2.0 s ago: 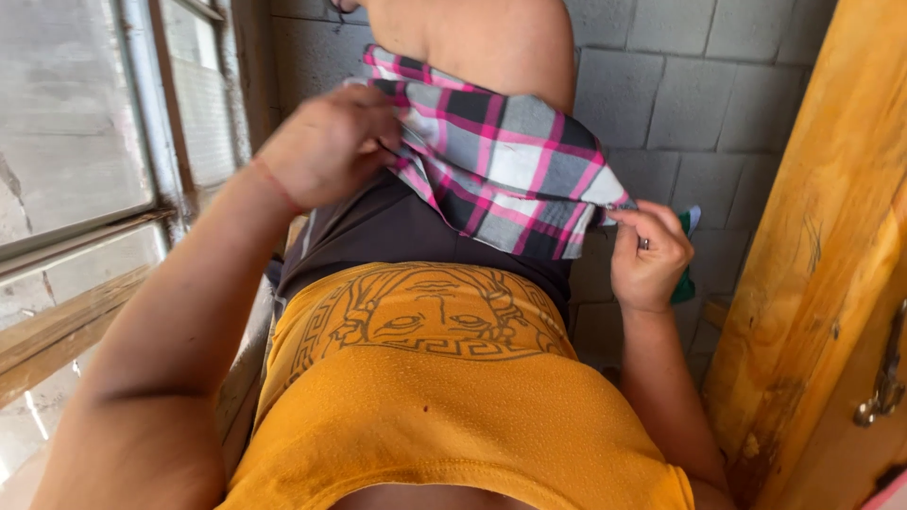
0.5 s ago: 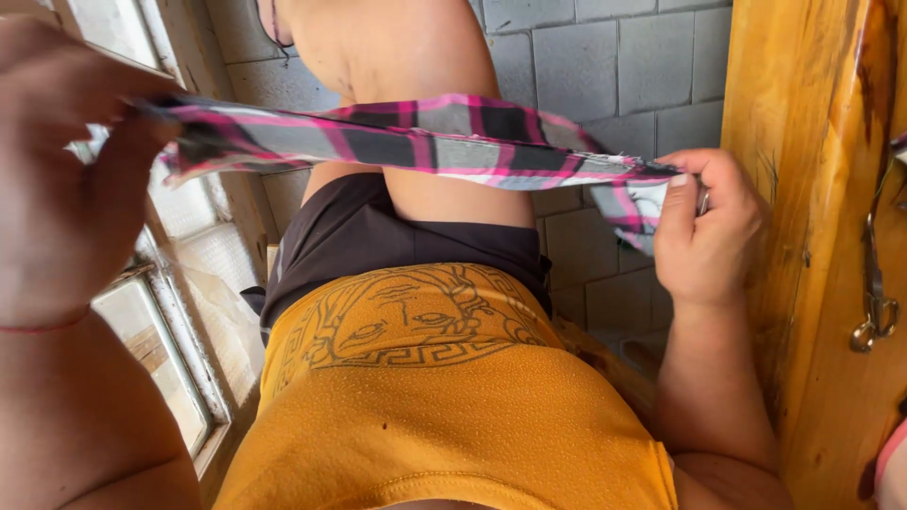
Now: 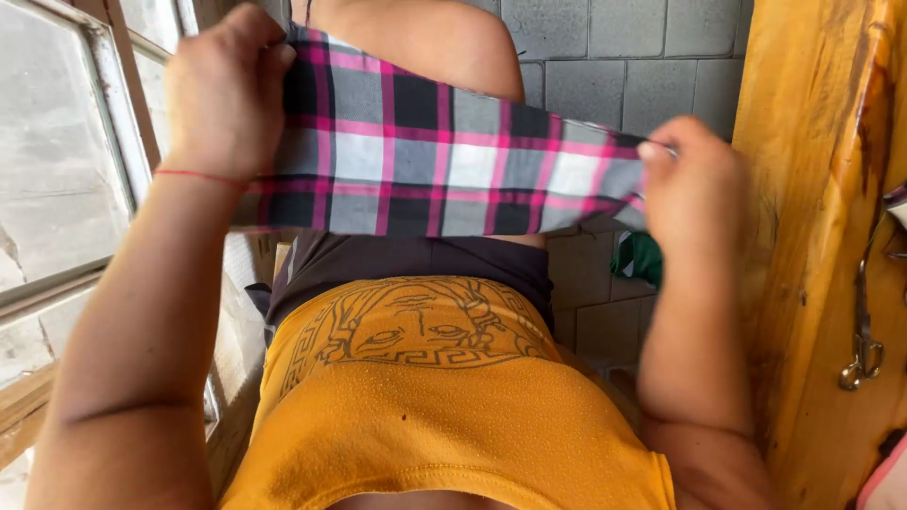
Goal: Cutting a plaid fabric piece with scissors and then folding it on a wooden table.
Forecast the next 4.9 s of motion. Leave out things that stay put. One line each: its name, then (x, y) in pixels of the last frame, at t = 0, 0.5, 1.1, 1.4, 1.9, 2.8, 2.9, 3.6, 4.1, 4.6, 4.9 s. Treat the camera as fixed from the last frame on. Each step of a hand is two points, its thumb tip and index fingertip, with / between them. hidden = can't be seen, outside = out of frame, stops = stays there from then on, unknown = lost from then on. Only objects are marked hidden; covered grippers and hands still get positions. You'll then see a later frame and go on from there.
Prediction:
pink plaid fabric piece: (439, 159) (429, 140) (385, 131) (353, 115) (336, 104) (501, 110) (501, 106) (477, 103) (472, 109) (485, 97) (482, 94)
red and black scissors: hidden hidden hidden hidden hidden (648, 214) (657, 176) (631, 182) (644, 143) (639, 175) (634, 218)
left hand: (281, 50)/(273, 50) (307, 39)/(312, 64) (251, 98)/(247, 105) (146, 94)/(137, 111) (68, 14)/(89, 41) (437, 188)/(416, 143) (418, 184)/(406, 156) (340, 174)/(354, 169) (371, 179)/(365, 165) (489, 173)/(490, 154) (478, 154)/(475, 147)
right hand: (651, 151)/(652, 153) (586, 109)/(580, 106) (555, 150)/(557, 126) (550, 162)/(552, 127) (543, 180)/(543, 148) (611, 154)/(602, 128) (635, 144)/(617, 104) (601, 123)/(605, 127) (598, 122)/(604, 118) (605, 102)/(604, 86) (572, 178)/(592, 167)

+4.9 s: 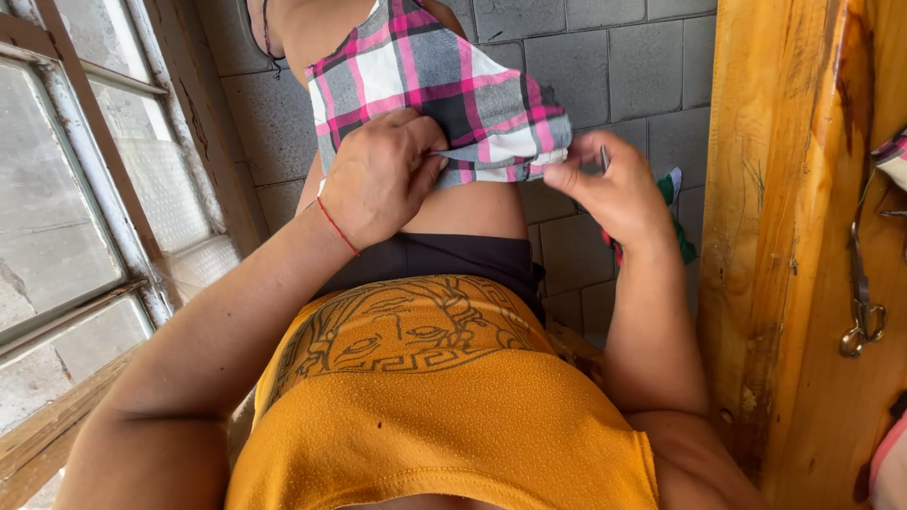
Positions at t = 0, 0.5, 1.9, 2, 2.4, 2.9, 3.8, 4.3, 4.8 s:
pink plaid fabric piece: (437, 96) (459, 110) (478, 130) (510, 124) (429, 111) (481, 134) (457, 139) stops
red and black scissors: (608, 205) (578, 216) (597, 211) (602, 214) (629, 208) (662, 194) (653, 211) stops
left hand: (439, 159)/(435, 152) (436, 135)/(430, 145) (417, 136)/(442, 124) (498, 154)/(513, 124) (551, 145)/(538, 151) (444, 140)/(436, 115) (403, 138)/(410, 121) (400, 143)/(391, 120) (420, 175)/(412, 137)
right hand: (541, 171)/(561, 157) (580, 165)/(566, 147) (624, 148)/(615, 125) (618, 159)/(604, 130) (598, 165)/(593, 144) (667, 131)/(669, 116) (641, 165)/(654, 145) (652, 167)/(663, 151) (643, 157)/(651, 133)

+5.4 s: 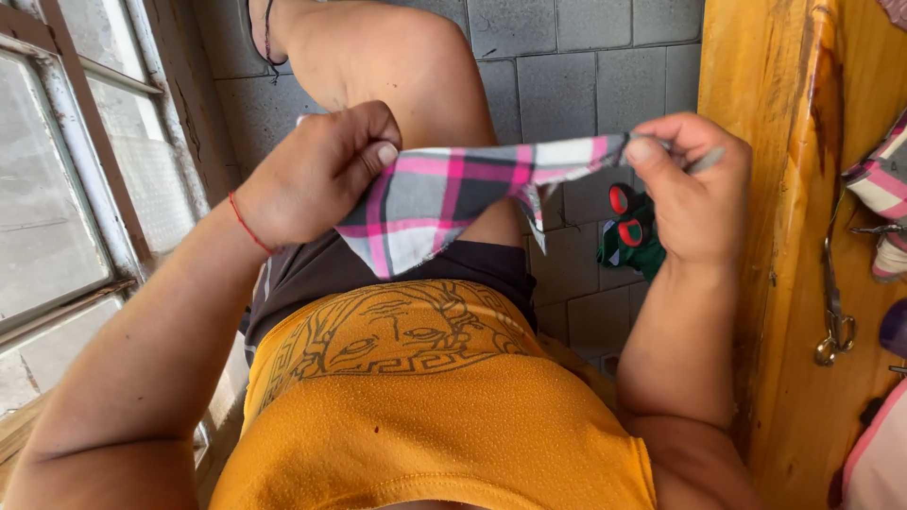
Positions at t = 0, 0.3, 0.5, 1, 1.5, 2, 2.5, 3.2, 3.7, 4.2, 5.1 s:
pink plaid fabric piece: (446, 191) (438, 176) (443, 177) (441, 184) (458, 202) (439, 168) (464, 173) (436, 175) (401, 165) (400, 160) (456, 167)
red and black scissors: (649, 207) (607, 165) (603, 171) (595, 187) (587, 201) (576, 187) (611, 182) (669, 183) (623, 191) (577, 198) (574, 222)
left hand: (394, 148)/(390, 151) (409, 167)/(389, 140) (402, 174)/(393, 141) (421, 155)/(398, 168) (460, 186)/(458, 172) (414, 117)/(409, 105) (455, 148)/(487, 136) (261, 215)/(251, 214) (312, 165)/(299, 120) (335, 107)/(331, 118) (446, 81)/(446, 83)
right hand: (626, 140)/(630, 126) (552, 149)/(567, 112) (533, 187)/(549, 150) (524, 178)/(538, 129) (546, 196)/(548, 134) (535, 183)/(556, 131) (545, 169)/(572, 111) (635, 136)/(633, 128) (501, 213)/(500, 186) (526, 197)/(513, 198) (508, 226)/(493, 230)

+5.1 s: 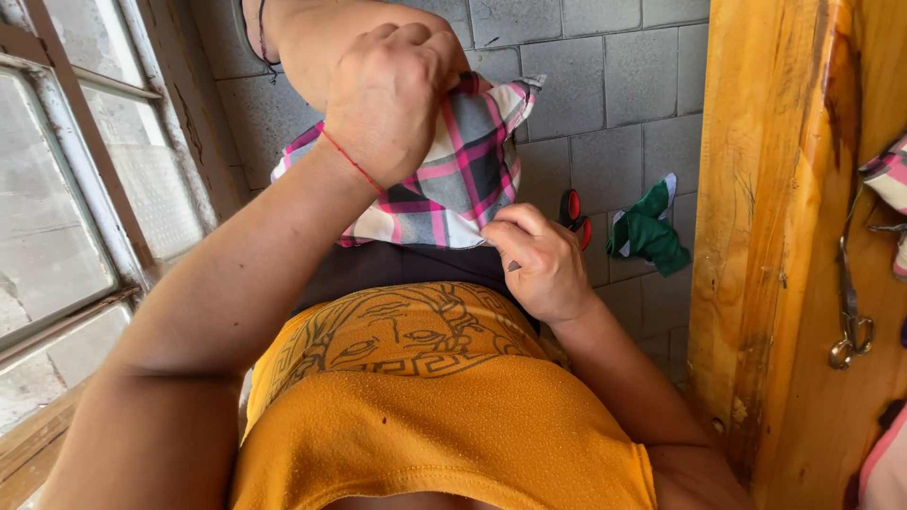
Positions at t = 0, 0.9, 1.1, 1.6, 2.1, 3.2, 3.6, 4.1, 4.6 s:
pink plaid fabric piece: (446, 170) (459, 171) (458, 166) (451, 163) (448, 100) (466, 124) (476, 135) (463, 134) (432, 124)
red and black scissors: (570, 224) (572, 240) (561, 234) (578, 238) hidden (592, 281) (610, 300) (613, 272) (549, 295)
left hand: (432, 80)/(432, 83) (467, 100)/(452, 90) (438, 75)/(431, 80) (444, 74)/(426, 72) (489, 139)/(505, 109) (508, 248)/(511, 200) (515, 235)/(512, 218) (515, 232)/(505, 214) (477, 172)/(469, 172)
right hand: (502, 229)/(486, 233) (484, 242)/(477, 206) (486, 229)/(468, 221) (482, 232)/(481, 199) (544, 171)/(554, 142) (616, 230)/(594, 235) (560, 311)/(536, 288) (583, 345)/(551, 273) (562, 345)/(525, 331)

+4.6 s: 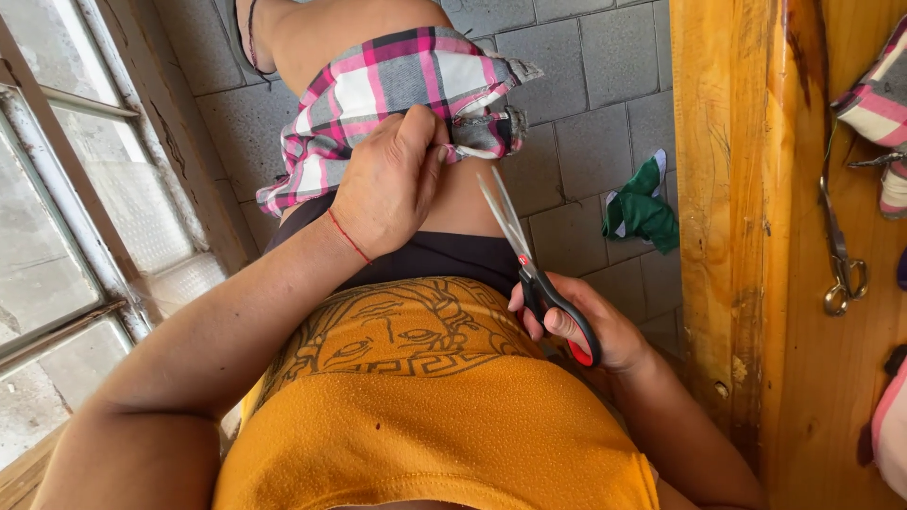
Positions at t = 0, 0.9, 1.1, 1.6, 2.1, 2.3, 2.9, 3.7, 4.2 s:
red and black scissors: (527, 266) (526, 237) (521, 242) (508, 242) (507, 237) (506, 236) (504, 232) (501, 226) (498, 222)
left hand: (442, 148)/(433, 148) (461, 194)/(462, 189) (459, 181)/(466, 173) (472, 181)/(470, 176) (472, 183)/(472, 177) (473, 184)/(476, 178) (471, 188)/(474, 185) stops
right hand: (542, 314)/(509, 306) (532, 281)/(510, 281) (527, 288)/(511, 285) (514, 291)/(499, 281) (512, 286)/(499, 280) (507, 286)/(499, 281) (502, 281)/(494, 275) (498, 276)/(492, 272) (498, 270)/(489, 266)

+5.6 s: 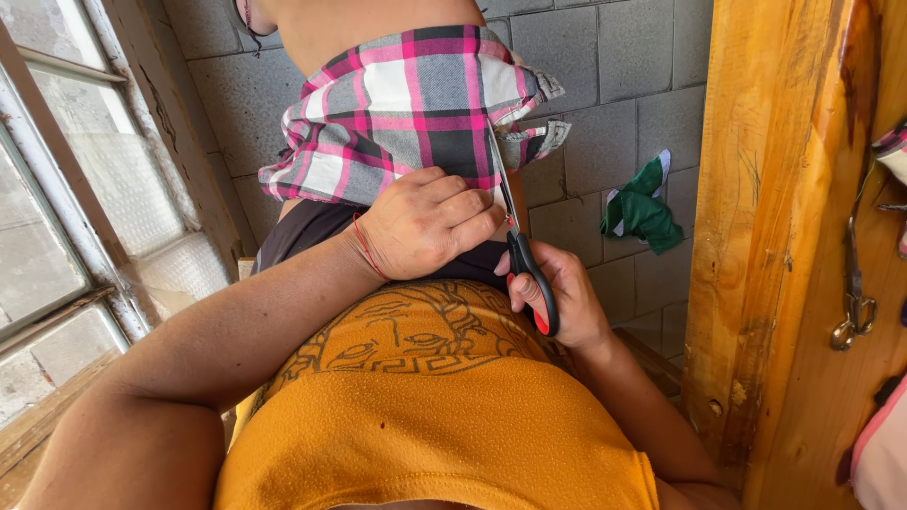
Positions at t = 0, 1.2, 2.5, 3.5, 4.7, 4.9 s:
pink plaid fabric piece: (402, 119) (405, 125) (403, 134) (454, 119) (453, 105) (434, 128)
red and black scissors: (513, 227) (515, 227) (513, 206) (617, 229) (633, 132) (599, 168)
left hand: (496, 223)/(497, 218) (497, 231)/(498, 228) (496, 246)/(496, 243) (433, 117)/(454, 95) (476, 141)/(471, 141) (462, 161)/(468, 152)
right hand: (509, 273)/(497, 272) (508, 269)/(493, 271) (512, 254)/(501, 269) (599, 260)/(573, 248) (556, 130)/(560, 133) (542, 168)/(550, 171)

